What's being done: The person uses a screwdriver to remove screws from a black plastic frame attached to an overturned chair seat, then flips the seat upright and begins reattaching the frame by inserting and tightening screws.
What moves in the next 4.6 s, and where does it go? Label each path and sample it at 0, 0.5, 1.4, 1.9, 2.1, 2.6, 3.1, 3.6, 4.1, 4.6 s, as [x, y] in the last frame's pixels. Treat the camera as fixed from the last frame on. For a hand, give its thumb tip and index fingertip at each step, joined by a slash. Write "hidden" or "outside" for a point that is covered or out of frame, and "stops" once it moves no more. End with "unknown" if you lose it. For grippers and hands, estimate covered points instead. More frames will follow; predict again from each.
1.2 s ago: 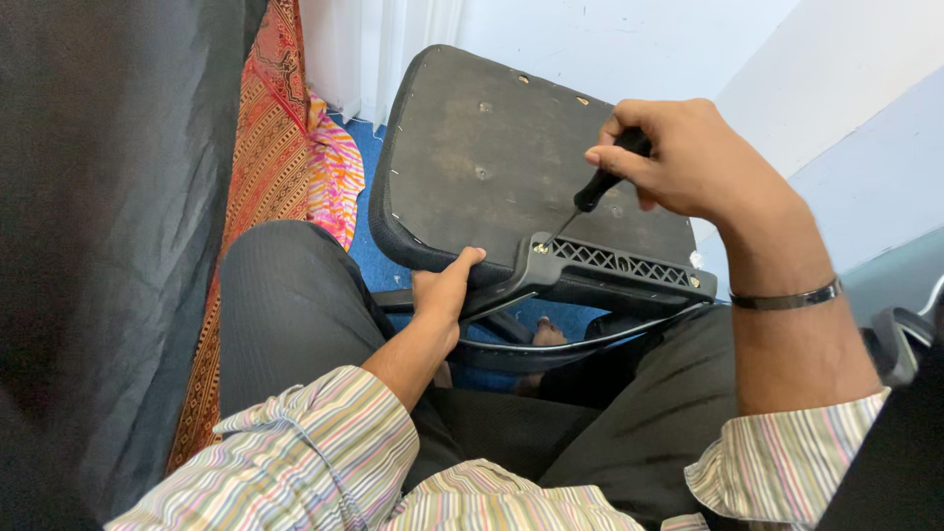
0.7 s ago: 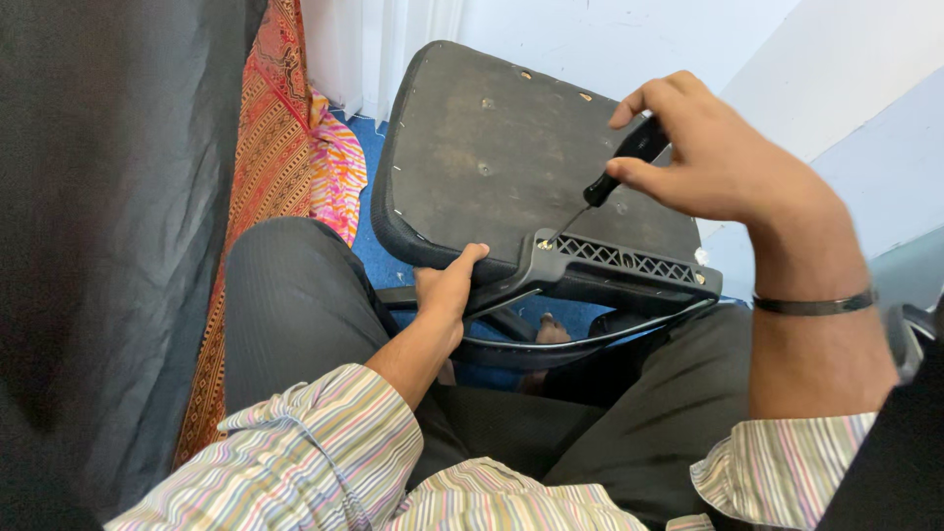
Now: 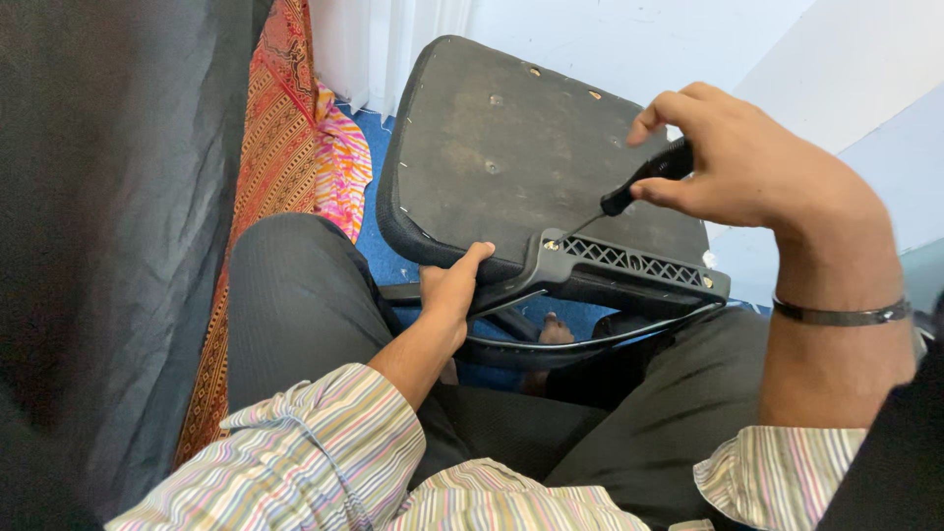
black-handled screwdriver: [625, 193] [602, 193] [619, 186] [609, 164] [611, 180] [610, 182] [615, 182] [601, 181] [601, 185] [611, 186]
left hand: [485, 246]/[461, 246] [481, 250]/[472, 259] [478, 243]/[388, 252] [610, 191]/[596, 165] [614, 205]/[601, 182] [605, 213]/[611, 182] [604, 214]/[611, 178] [593, 214]/[598, 181] [589, 213]/[591, 189] [607, 226]/[606, 185]
right hand: [606, 184]/[610, 129] [612, 162]/[643, 158] [626, 170]/[631, 147] [588, 136]/[646, 140] [604, 157]/[614, 139] [599, 149]/[649, 131] [619, 175]/[616, 145] [600, 177]/[633, 150] [599, 164]/[606, 124] [617, 167]/[642, 150]

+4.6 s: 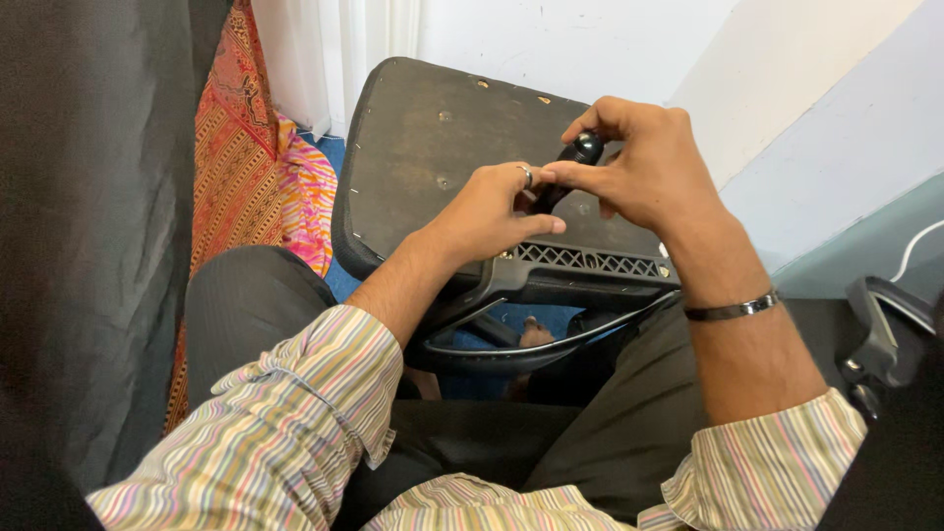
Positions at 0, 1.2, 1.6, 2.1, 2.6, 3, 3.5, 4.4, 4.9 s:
black-handled screwdriver: [555, 189] [553, 191] [553, 188] [541, 188] [549, 187] [555, 195] [551, 183] [562, 182] [579, 153]
left hand: [556, 227]/[552, 187] [468, 261]/[385, 287] [470, 261]/[383, 287] [469, 263]/[397, 285] [466, 262]/[396, 284] [463, 262]/[407, 279] [472, 260]/[424, 273] [476, 264]/[428, 281] [473, 253]/[414, 271]
right hand: [556, 170]/[578, 152] [552, 179]/[569, 158] [565, 163]/[591, 161] [536, 166]/[556, 163] [559, 189]/[563, 170] [551, 179]/[594, 188] [579, 89]/[595, 147] [610, 95]/[603, 133] [595, 58]/[568, 100]

